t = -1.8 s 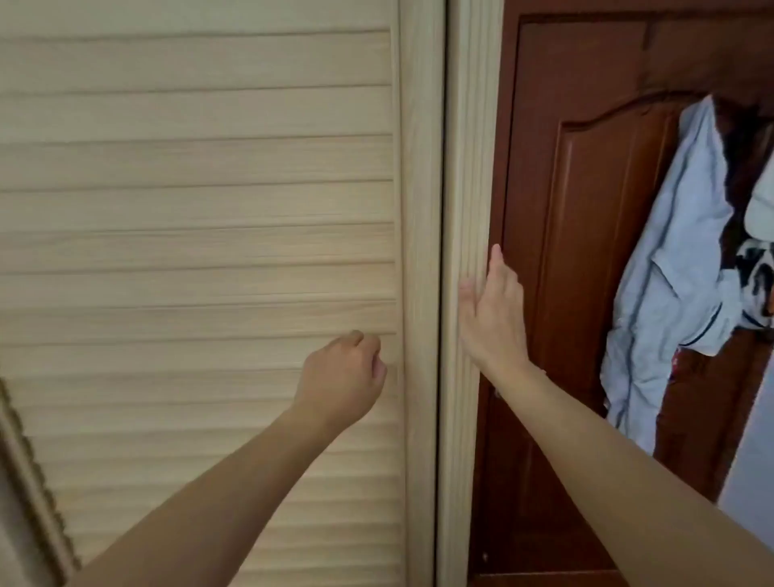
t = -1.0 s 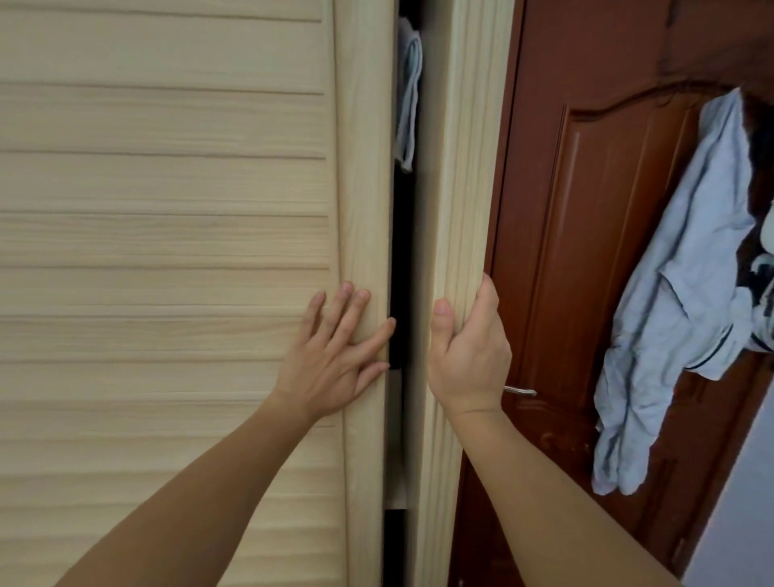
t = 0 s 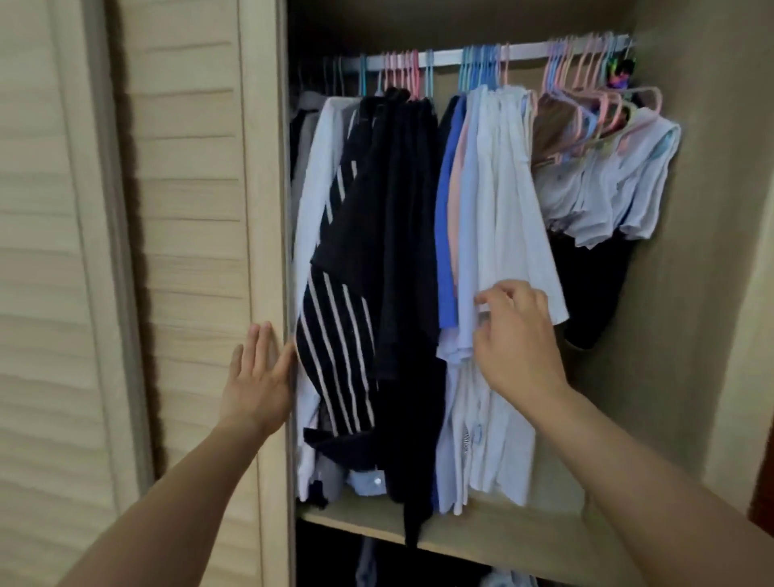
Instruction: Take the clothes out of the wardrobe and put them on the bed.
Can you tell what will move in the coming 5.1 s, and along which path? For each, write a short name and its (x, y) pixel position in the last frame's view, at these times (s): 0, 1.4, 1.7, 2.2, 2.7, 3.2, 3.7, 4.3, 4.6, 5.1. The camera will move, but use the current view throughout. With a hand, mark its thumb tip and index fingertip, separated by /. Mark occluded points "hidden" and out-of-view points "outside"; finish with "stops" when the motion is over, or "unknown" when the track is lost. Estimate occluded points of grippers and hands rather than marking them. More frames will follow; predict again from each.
light wood louvered sliding door: (212, 290) (153, 58) stops
white printed sweatshirt on teal hanger: (314, 230) (314, 230) (314, 230) (314, 230) (234, 194) (268, 225) (315, 254) (315, 254) (325, 220) (327, 231)
blue collared shirt on pink hanger: (366, 482) hidden hidden hidden hidden hidden hidden (413, 198) (406, 105) (387, 105)
bunch of black and striped hanging clothes: (375, 303) (375, 303) (377, 228) (367, 210) (283, 214) (327, 219) (373, 216) (467, 223) (481, 239) (480, 236)
bunch of white and blue hanging shirts: (496, 278) (496, 278) (502, 235) (472, 224) (382, 221) (420, 229) (466, 233) (531, 101) (550, 122) (541, 132)
left hand: (281, 375)/(286, 332) (380, 134)/(379, 146) (400, 117)/(392, 91) (364, 125)/(363, 89) (296, 102)/(307, 102) (339, 102)/(326, 94) (377, 111)/(376, 116) (393, 101)/(387, 105) (306, 106)/(309, 102) (313, 107)/(312, 90)
right hand: (487, 324)/(481, 302) (483, 165)/(478, 157) (520, 90)/(531, 105) (439, 106)/(443, 111) (355, 117)/(362, 120) (343, 83)/(377, 99) (420, 113)/(432, 93) (403, 80)/(425, 77) (466, 107)/(468, 107) (435, 97)/(440, 88)

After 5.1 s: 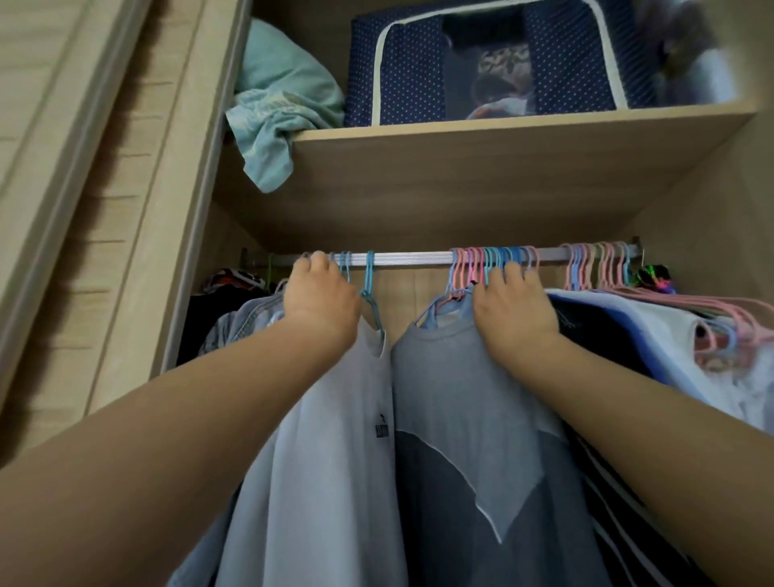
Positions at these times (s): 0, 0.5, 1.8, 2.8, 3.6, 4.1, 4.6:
two-tone gray TRUESELF shirt on lavender hanger: (478, 442) (431, 434) (355, 537) outside outside outside outside
white printed sweatshirt on teal hanger: (333, 460) (362, 415) (362, 415) (362, 415) (399, 519) (408, 428) (465, 454)
blue collared shirt on pink hanger: (450, 310) (454, 496) stops
bunch of black and striped hanging clothes: (629, 508) (564, 468) stops
bunch of white and blue hanging shirts: (659, 345) outside stops
left hand: (336, 304)/(333, 285) (330, 325)/(335, 323) (421, 315)/(410, 342) unknown
right hand: (489, 296)/(488, 286) (442, 310)/(431, 312) (346, 503)/(351, 482) (82, 501)/(132, 417) (329, 361)/(327, 323) (340, 265)/(357, 273) (388, 297)/(407, 292)

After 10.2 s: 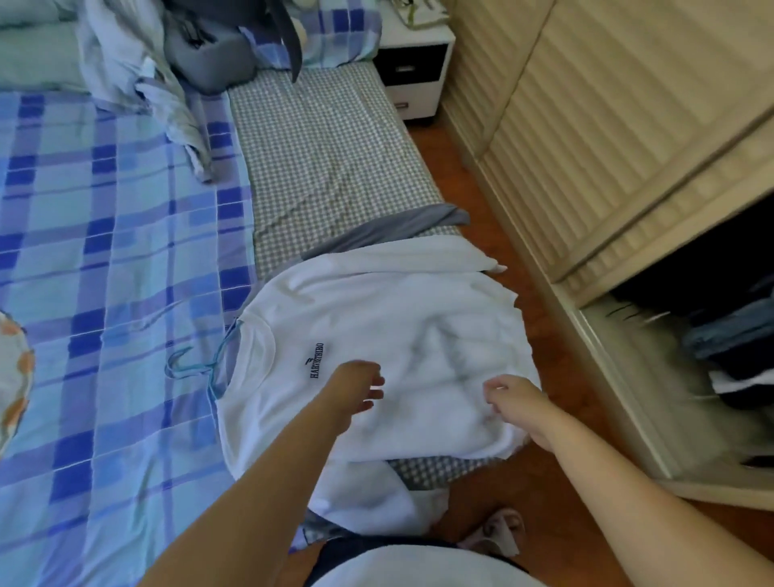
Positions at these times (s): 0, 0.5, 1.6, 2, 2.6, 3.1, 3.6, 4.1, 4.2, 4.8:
left hand: (384, 368)/(388, 370) outside unknown
right hand: (491, 388)/(487, 393) outside unknown

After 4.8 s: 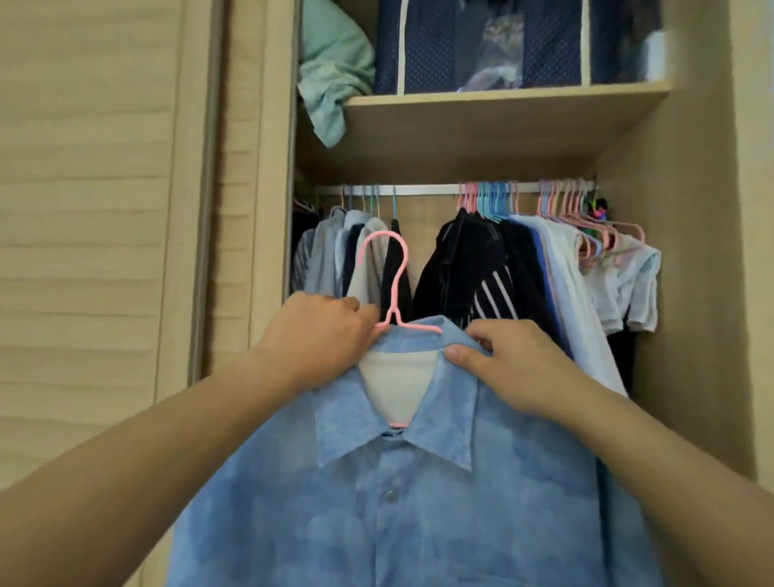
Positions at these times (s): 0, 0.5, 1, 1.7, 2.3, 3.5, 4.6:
blue collared shirt on pink hanger: (399, 496) (301, 371) (297, 351) (300, 349) (306, 391) hidden hidden
black top on light blue hanger: (395, 278) (395, 278) (409, 282) (439, 302) (425, 322) outside hidden
bunch of black and striped hanging clothes: (478, 278) (471, 342) (536, 494) stops
left hand: (376, 322)/(345, 326) (311, 265)/(292, 262) (310, 267)/(293, 264) (312, 266)/(292, 264) (314, 286)/(294, 283) unknown
right hand: (441, 344)/(477, 360) (399, 234)/(404, 240) (388, 228)/(391, 233) (414, 226)/(423, 228) (403, 258)/(404, 269) outside unknown

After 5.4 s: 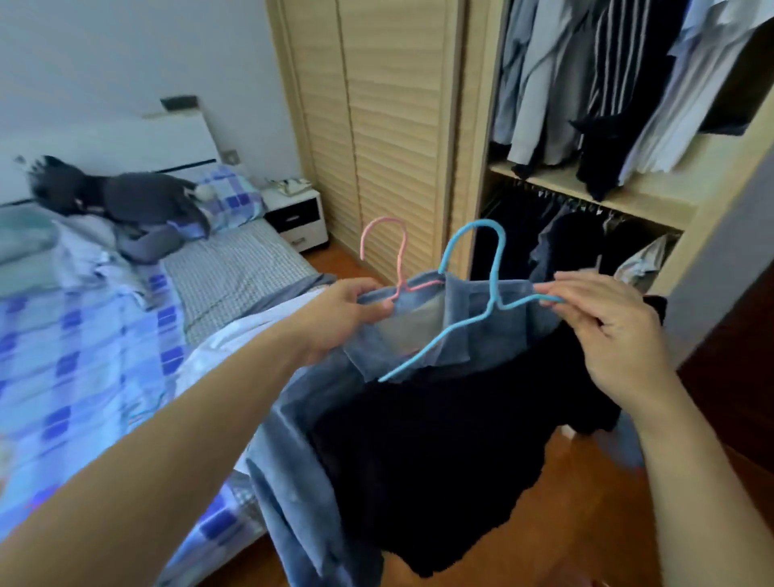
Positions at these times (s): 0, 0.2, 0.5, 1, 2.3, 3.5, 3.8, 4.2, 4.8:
blue collared shirt on pink hanger: (327, 424) (291, 410) (262, 373) (231, 331) (445, 198) (231, 373) (213, 358) (236, 372) (273, 302)
black top on light blue hanger: (453, 448) (388, 467) (291, 463) (199, 389) (438, 243) (183, 399) (183, 399) (183, 399) hidden
left hand: (398, 299)/(387, 307) (357, 318)/(347, 331) (285, 350)/(287, 353) (236, 337)/(226, 335) (416, 113)/(416, 115) (136, 454)/(135, 465) (160, 417)/(160, 405) (156, 450)/(152, 455) (354, 203)/(359, 206)
right hand: (548, 301)/(533, 289) (454, 305)/(443, 299) (355, 315)/(341, 294) (288, 301)/(280, 295) (431, 187)/(433, 187) (210, 397)/(217, 400) (209, 400)/(213, 401) (219, 407)/(225, 409) (391, 234)/(394, 238)

